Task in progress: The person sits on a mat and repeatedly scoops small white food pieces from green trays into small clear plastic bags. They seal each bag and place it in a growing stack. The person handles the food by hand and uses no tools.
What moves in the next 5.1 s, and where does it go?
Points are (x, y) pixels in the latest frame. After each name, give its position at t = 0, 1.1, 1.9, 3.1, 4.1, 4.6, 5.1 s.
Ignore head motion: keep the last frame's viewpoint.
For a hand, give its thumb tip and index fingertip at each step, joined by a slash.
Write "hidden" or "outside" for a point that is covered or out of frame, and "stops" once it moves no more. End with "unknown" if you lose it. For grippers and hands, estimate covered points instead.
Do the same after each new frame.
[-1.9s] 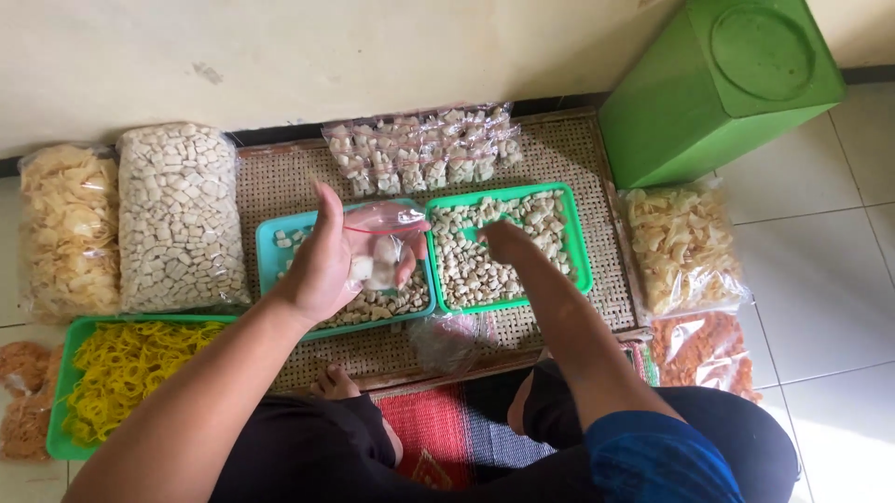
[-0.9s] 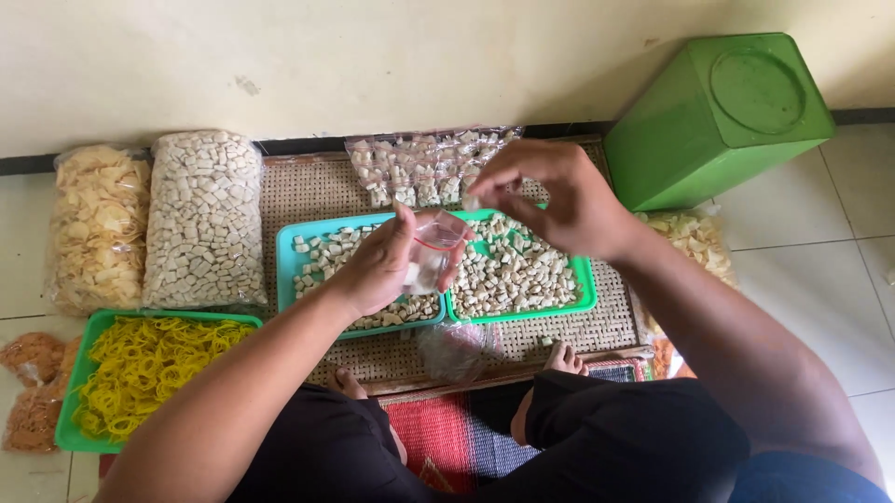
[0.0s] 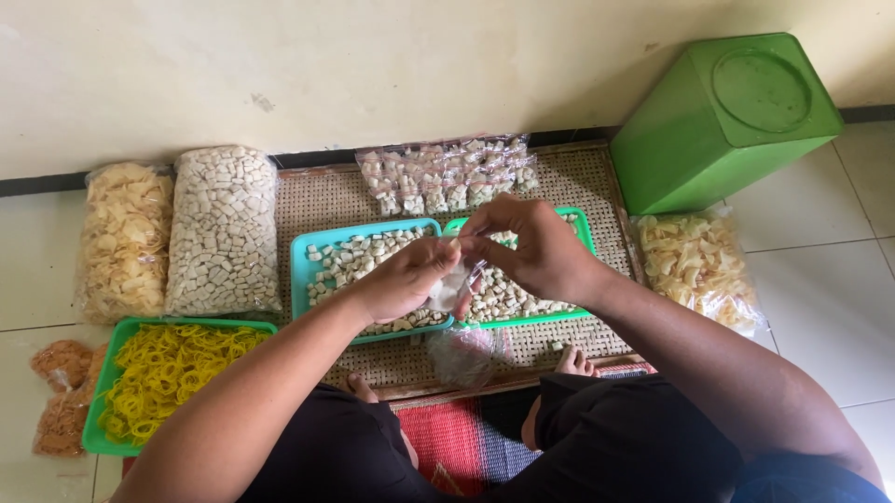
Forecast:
small clear zip bag with red seal: (450, 275) (457, 260) (425, 227) (447, 245) (446, 258) (452, 262) (429, 234)
left hand: (453, 238)/(470, 289) (475, 273)/(479, 284) (434, 234)/(454, 228) (431, 217)/(470, 250) (431, 220)/(478, 255) (470, 258)/(488, 266) (445, 242)/(457, 257)
right hand: (464, 246)/(460, 247) (466, 244)/(464, 242) (532, 276)/(523, 265) (470, 228)/(467, 222) (449, 253)/(450, 247) (456, 245)/(456, 243) (492, 147)/(490, 148)

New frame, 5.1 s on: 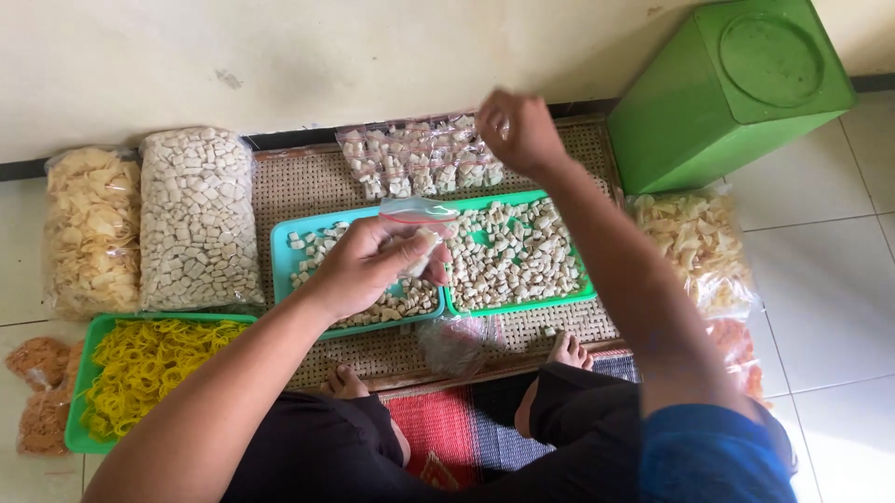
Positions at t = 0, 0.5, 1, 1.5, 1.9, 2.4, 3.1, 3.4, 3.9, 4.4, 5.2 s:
small clear zip bag with red seal: (417, 235) (395, 197) (384, 210) (429, 241) (426, 254) (430, 254) (413, 235) (412, 230) (397, 235) (423, 256) (417, 270)
left hand: (435, 244)/(449, 259) (338, 164)/(431, 181) (326, 174)/(424, 198) (402, 219)/(461, 235) (417, 223)/(454, 264) (459, 274)/(471, 281) (427, 244)/(453, 235) (417, 232)/(449, 228) (344, 192)/(437, 225) (391, 217)/(462, 261) (399, 219)/(455, 258)
right hand: (486, 128)/(484, 130) (473, 254)/(463, 242) (473, 240)/(471, 234) (455, 217)/(468, 195) (431, 267)/(436, 245) (436, 246)/(431, 240) (499, 215)/(500, 213) (500, 264)/(506, 251) (494, 206)/(496, 213) (452, 228)/(448, 219) (414, 265)/(425, 262)

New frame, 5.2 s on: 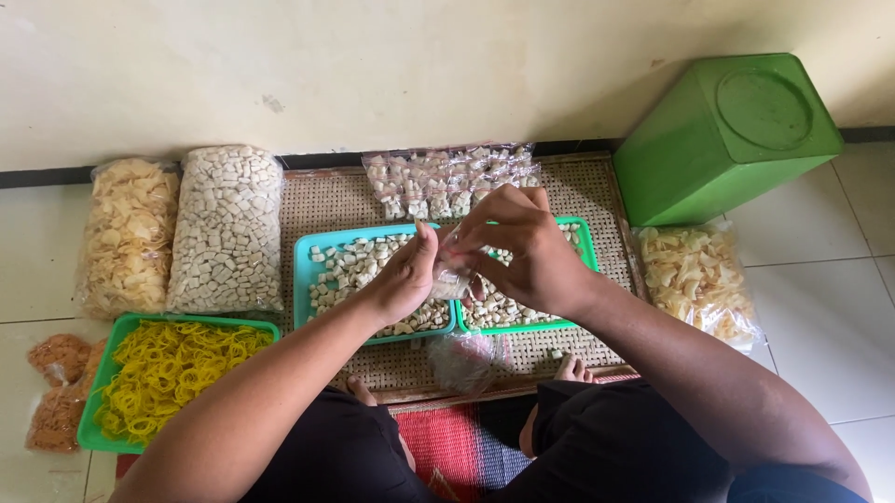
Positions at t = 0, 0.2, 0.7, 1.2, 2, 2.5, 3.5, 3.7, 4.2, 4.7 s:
small clear zip bag with red seal: (450, 267) (458, 255) (455, 264) (423, 226) (446, 221) (444, 238) (463, 270) (455, 258) (455, 247) (466, 249)
left hand: (437, 220)/(481, 262) (489, 275)/(499, 261) (480, 276)/(492, 267) (415, 212)/(458, 214) (395, 175)/(457, 239) (398, 191)/(465, 250) (464, 258)/(487, 283) (479, 277)/(476, 278) (468, 248)/(478, 236) (467, 241)/(466, 233)
right hand: (451, 259)/(460, 257) (467, 239)/(472, 237) (470, 248)/(470, 239) (521, 204)/(518, 209) (523, 286)/(521, 283) (512, 242)/(500, 231) (474, 261)/(480, 263) (472, 256)/(475, 256) (485, 242)/(493, 239) (482, 235)/(488, 235)

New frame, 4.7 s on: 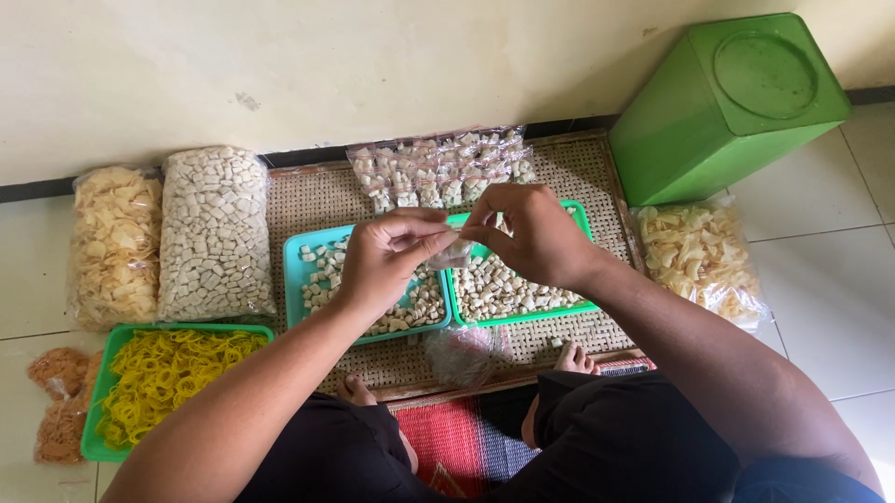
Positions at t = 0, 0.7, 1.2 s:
small clear zip bag with red seal: (450, 247) (536, 105) (534, 185)
left hand: (451, 239)/(450, 230) (453, 309)/(452, 294) (432, 414)/(425, 394)
right hand: (467, 232)/(473, 232) (551, 91)/(552, 93) (549, 181)/(539, 181)

